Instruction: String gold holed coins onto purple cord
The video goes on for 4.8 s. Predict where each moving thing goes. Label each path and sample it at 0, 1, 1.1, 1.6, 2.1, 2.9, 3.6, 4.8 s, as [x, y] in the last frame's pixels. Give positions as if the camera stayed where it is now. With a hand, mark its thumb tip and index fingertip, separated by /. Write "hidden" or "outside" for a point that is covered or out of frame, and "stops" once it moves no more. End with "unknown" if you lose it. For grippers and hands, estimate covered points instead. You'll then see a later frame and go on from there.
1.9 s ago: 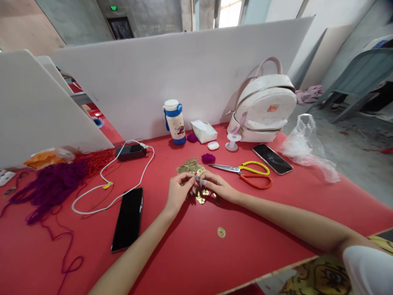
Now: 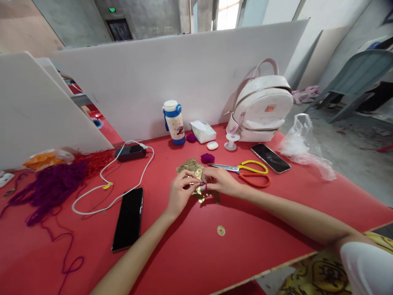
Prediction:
right hand: [201, 184]/[206, 185] [194, 188]/[193, 190] [194, 189]/[195, 195] [203, 176]/[202, 181] [202, 186]/[199, 190] [204, 171]/[204, 175] [203, 174]/[201, 176] [202, 174]/[203, 176]

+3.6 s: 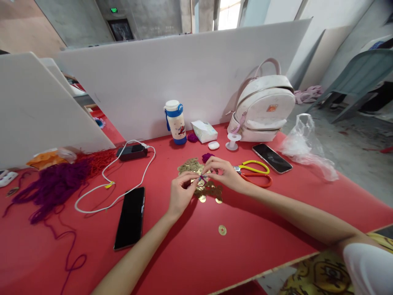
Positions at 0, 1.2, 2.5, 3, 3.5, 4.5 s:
purple cord with strung gold coins: [201, 178] [200, 178] [200, 181] [206, 185] [202, 182] [201, 183]
right hand: [205, 173]/[203, 175] [204, 174]/[204, 175] [200, 187]/[202, 189] [200, 187]/[203, 189] [204, 179]/[209, 188] [203, 184]/[207, 190]

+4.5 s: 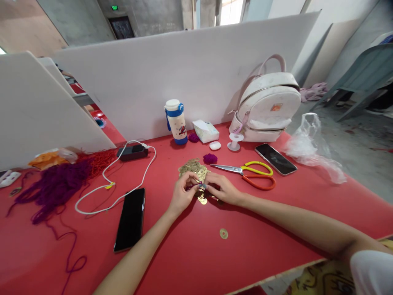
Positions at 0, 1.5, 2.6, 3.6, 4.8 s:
right hand: [204, 185]/[208, 192] [207, 181]/[204, 182] [201, 188]/[205, 194] [210, 181]/[205, 177] [200, 189]/[202, 195]

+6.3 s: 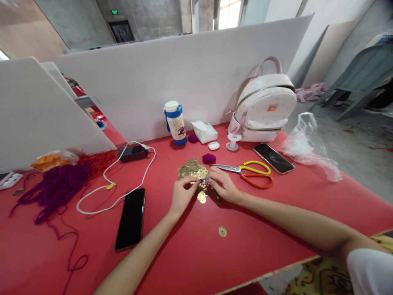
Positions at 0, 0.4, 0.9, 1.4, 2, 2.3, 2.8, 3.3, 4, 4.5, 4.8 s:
left hand: [199, 182]/[201, 182] [198, 182]/[201, 182] [200, 183]/[203, 184] [200, 182]/[202, 183] [198, 182]/[200, 182] [198, 182]/[201, 182] [196, 178]/[196, 177] [204, 184]/[205, 184] [201, 181]/[197, 180] [199, 184]/[197, 181] [201, 187]/[199, 184]
right hand: [208, 178]/[209, 187] [205, 175]/[203, 178] [203, 182]/[203, 182] [205, 180]/[202, 180] [205, 176]/[205, 178] [202, 184]/[203, 185] [207, 177]/[205, 180] [197, 193]/[202, 197] [208, 177]/[202, 179] [202, 183]/[204, 180] [203, 184]/[211, 192]

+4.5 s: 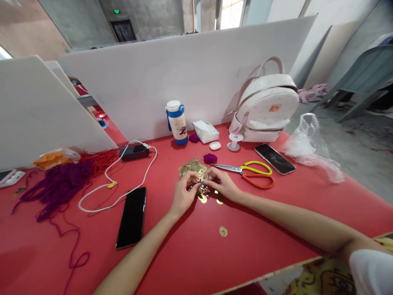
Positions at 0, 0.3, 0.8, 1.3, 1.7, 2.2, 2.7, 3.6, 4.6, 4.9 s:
left hand: [200, 184]/[198, 181] [202, 187]/[200, 184] [202, 185]/[200, 180] [198, 179]/[197, 180] [199, 180]/[197, 181] [205, 191]/[203, 194] [204, 184]/[203, 187] [197, 179]/[197, 181] [202, 184]/[204, 182] [200, 182]/[203, 182]
right hand: [203, 182]/[205, 180] [204, 183]/[212, 192] [209, 174]/[216, 183] [213, 174]/[214, 176] [200, 191]/[201, 193] [207, 182]/[205, 188] [203, 187]/[208, 190] [206, 193]/[202, 194] [212, 176]/[208, 181] [211, 176]/[205, 177]

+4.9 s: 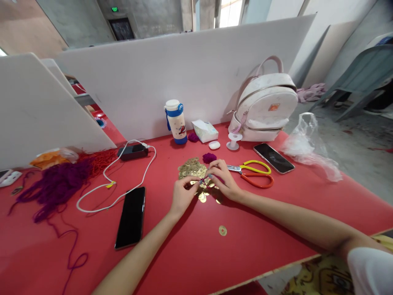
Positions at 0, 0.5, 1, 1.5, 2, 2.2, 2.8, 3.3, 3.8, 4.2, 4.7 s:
right hand: [210, 175]/[205, 177] [204, 179]/[204, 180] [207, 179]/[205, 181] [206, 182]/[205, 183] [206, 178]/[205, 178] [205, 180]/[204, 181] [209, 179]/[210, 184] [208, 179]/[209, 181] [210, 170]/[209, 171] [202, 186]/[202, 185] [202, 189]/[200, 188]

